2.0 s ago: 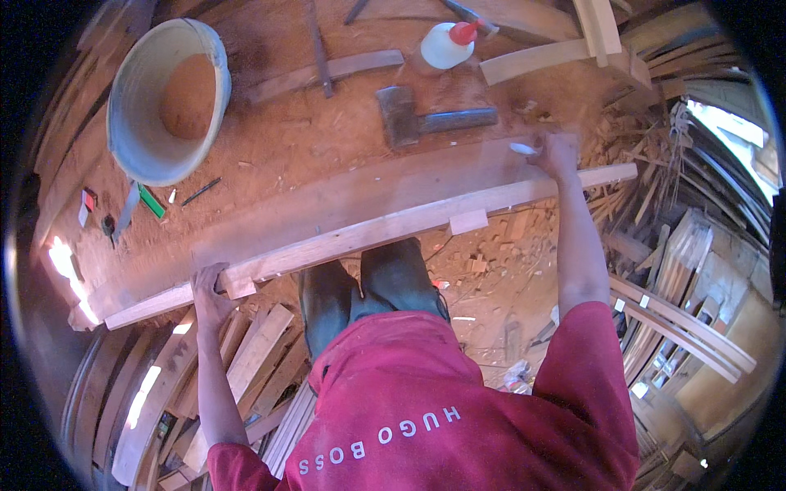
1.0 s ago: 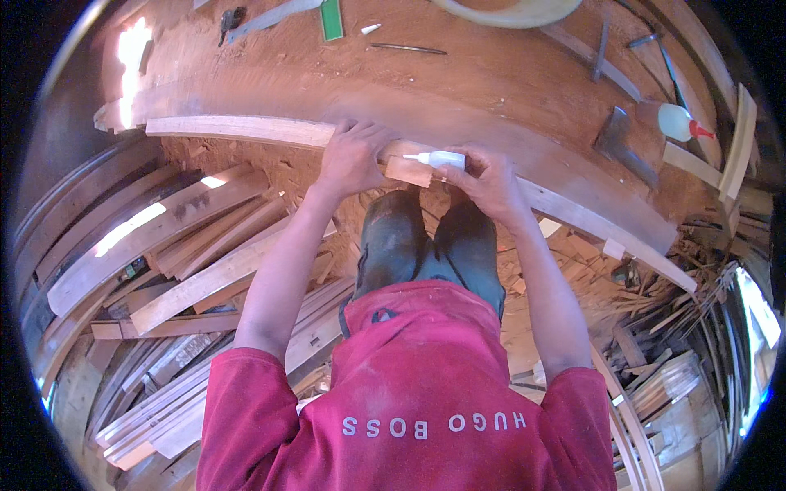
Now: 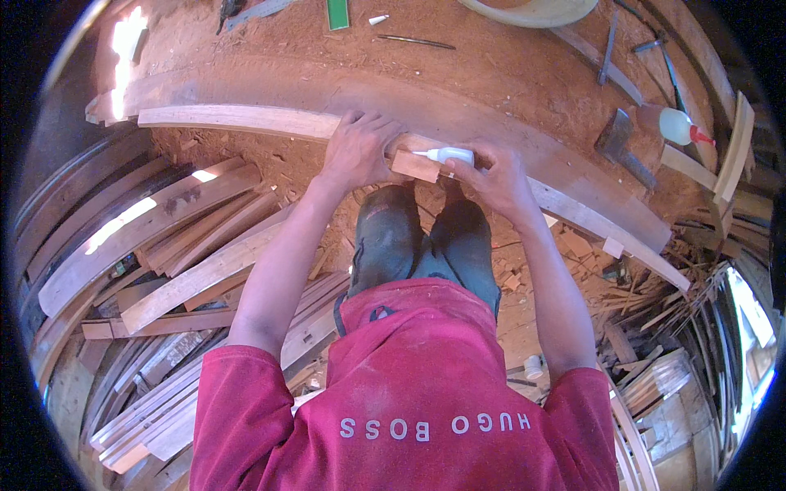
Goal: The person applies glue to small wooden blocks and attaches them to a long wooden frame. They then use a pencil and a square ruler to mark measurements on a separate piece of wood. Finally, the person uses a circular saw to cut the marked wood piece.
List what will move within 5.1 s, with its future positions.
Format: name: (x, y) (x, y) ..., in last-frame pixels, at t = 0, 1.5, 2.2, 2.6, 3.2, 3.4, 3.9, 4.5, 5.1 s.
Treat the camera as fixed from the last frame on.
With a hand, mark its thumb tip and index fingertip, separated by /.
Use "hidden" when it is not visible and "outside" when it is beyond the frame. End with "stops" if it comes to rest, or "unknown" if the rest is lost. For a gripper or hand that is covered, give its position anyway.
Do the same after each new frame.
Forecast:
small white glue bottle: (452, 156) (478, 170) (577, 141) (595, 170) stops
long wooden frame with cross blocks: (528, 190) (516, 187) (514, 187) (518, 188) (513, 189) (517, 188) (518, 188) (503, 186) (507, 185)
left hand: (402, 168)/(401, 131) (400, 171)/(405, 134) (395, 173)/(401, 133) (397, 168)/(402, 132) (396, 173)/(400, 135) (402, 173)/(401, 133) (402, 172)/(405, 131) (387, 169)/(395, 128) (383, 168)/(391, 128)
right hand: (451, 163)/(454, 151) (479, 178)/(482, 164) (565, 146)/(571, 143) (587, 174)/(593, 168) (633, 163)/(637, 157) (590, 26)/(589, 21) outside (643, 204)/(646, 197) (612, 261)/(623, 241)

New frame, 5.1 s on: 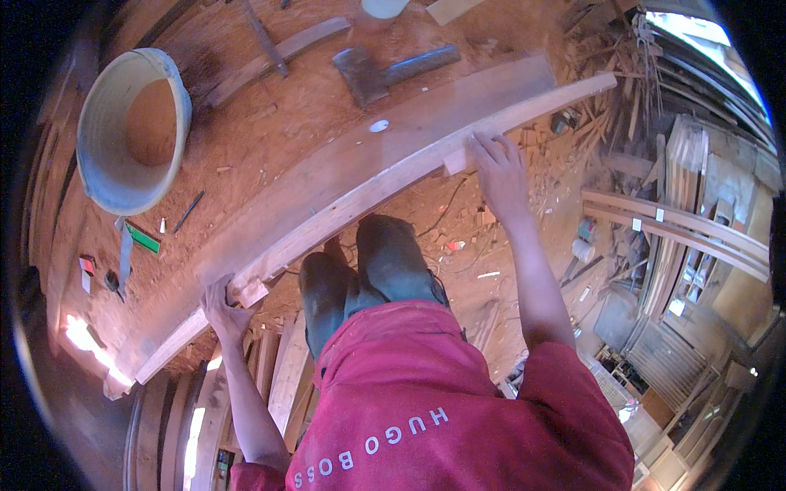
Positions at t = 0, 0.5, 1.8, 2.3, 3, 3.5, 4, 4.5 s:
small white glue bottle: (378, 126) (378, 126) (378, 126) (378, 126) (498, 179) (491, 170) stops
right hand: (484, 166)/(472, 139) (489, 176)/(475, 140) (462, 175)/(479, 133) (414, 126)/(406, 106) (498, 183)/(496, 175) (491, 171)/(490, 173) stops

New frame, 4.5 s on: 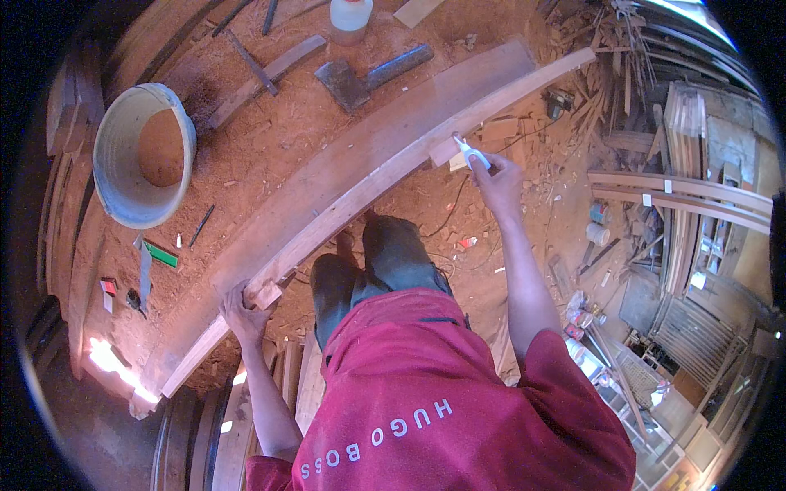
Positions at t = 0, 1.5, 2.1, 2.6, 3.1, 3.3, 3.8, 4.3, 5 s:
small white glue bottle: (474, 156) (454, 169) (313, 173) (303, 185) stops
long wooden frame with cross blocks: (343, 210) (343, 209) (346, 213) (345, 208) (325, 212) (330, 206) (369, 242) (416, 306) (575, 343)
left hand: (271, 301)/(247, 283) (271, 301)/(246, 282) (272, 300)/(248, 283) (272, 298)/(248, 281) (266, 292)/(231, 280) (268, 321)/(246, 336) (231, 345)/(236, 311) (210, 402)/(208, 370) outside
right hand: (473, 158)/(477, 158) (454, 171)/(458, 170) (321, 176)/(318, 164) (313, 177)/(305, 167) (374, 201)/(350, 165) (374, 201)/(352, 167) (404, 259)/(385, 216) (422, 296)/(434, 262) (559, 275)/(527, 279)

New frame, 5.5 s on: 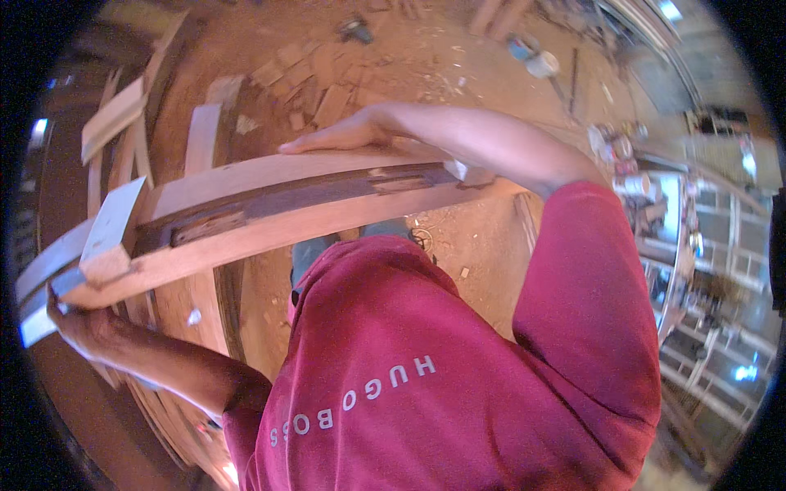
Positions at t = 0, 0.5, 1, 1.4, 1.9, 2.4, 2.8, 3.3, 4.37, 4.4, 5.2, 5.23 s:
long wooden frame with cross blocks: (301, 199) (301, 173) (364, 76) (502, 8) outside outside outside outside outside stops
left hand: (54, 296)/(62, 282) (49, 219)/(58, 209) unknown
right hand: (273, 147)/(284, 174) (288, 110)/(284, 130) (421, 21)/(427, 59) (544, 8)/(544, 12) outside outside outside outside outside outside (572, 58)/(570, 60) (573, 59)/(571, 60)

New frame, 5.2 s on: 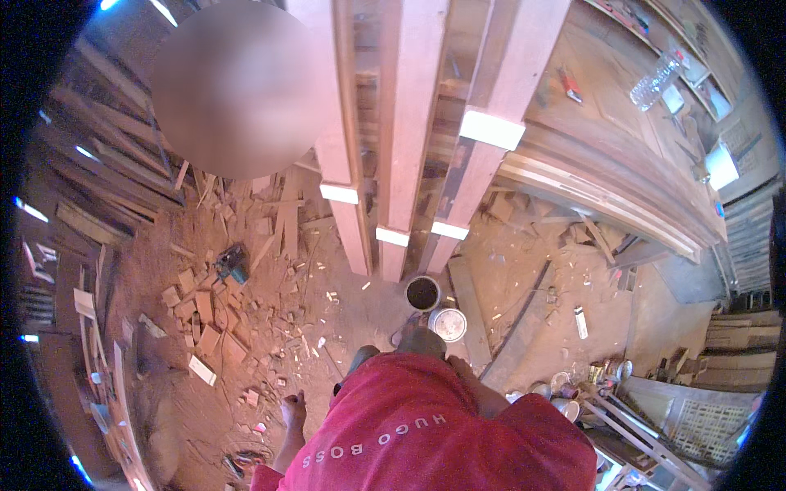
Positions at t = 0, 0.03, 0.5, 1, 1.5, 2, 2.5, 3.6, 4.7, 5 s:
small white glue bottle: hidden hidden hidden hidden (124, 420) (124, 420) (124, 420) (104, 394) hidden hidden
left hand: (304, 388)/(304, 398) (305, 388)/(306, 399) (305, 420)/(309, 420) (306, 469)/(314, 470) (255, 462)/(261, 461) (246, 463)/(253, 463) (189, 486)/(193, 484) (174, 480)/(178, 480) (171, 481)/(176, 480) outside
right hand: (447, 364)/(451, 360) (450, 363)/(454, 358) (360, 331)/(367, 327) (298, 350)/(307, 343) (194, 342)/(195, 337) (196, 385)/(198, 382) (147, 415)/(145, 410) (107, 394)/(106, 390) (87, 391)/(85, 387) (96, 447)/(94, 444)

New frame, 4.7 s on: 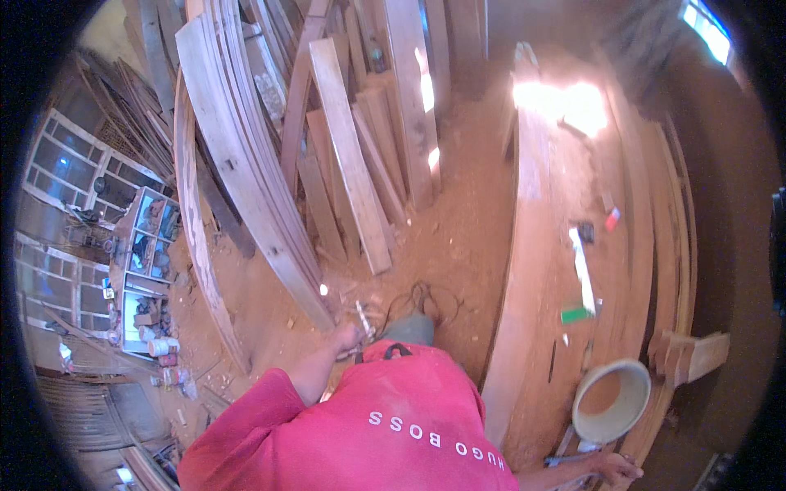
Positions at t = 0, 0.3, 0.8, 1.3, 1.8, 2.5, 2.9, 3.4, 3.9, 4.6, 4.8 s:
long pale wooden plank with mortises: (243, 196) (243, 196) (243, 196) (243, 196) (243, 196) (232, 95) (230, 103) (218, 123) (231, 150) (339, 218) (372, 240)
left hand: (373, 332)/(362, 341) (388, 264)/(378, 272) (358, 276)/(353, 279) (300, 209)/(290, 216) (252, 151)/(246, 152) (244, 126)/(212, 125) (240, 129)/(209, 128) (221, 151)/(182, 153) (232, 185)/(182, 190) (256, 285)/(262, 281) (285, 305)/(296, 305)
right hand: (637, 445)/(638, 450) (670, 303)/(677, 305) (456, 73)/(460, 74) (390, 58)/(391, 57) (368, 84)/(373, 84) (323, 130)/(327, 127) (298, 135)/(302, 131) (228, 120)/(236, 105) (220, 114)/(242, 104) (319, 131)/(305, 128) (320, 146)/(296, 141)

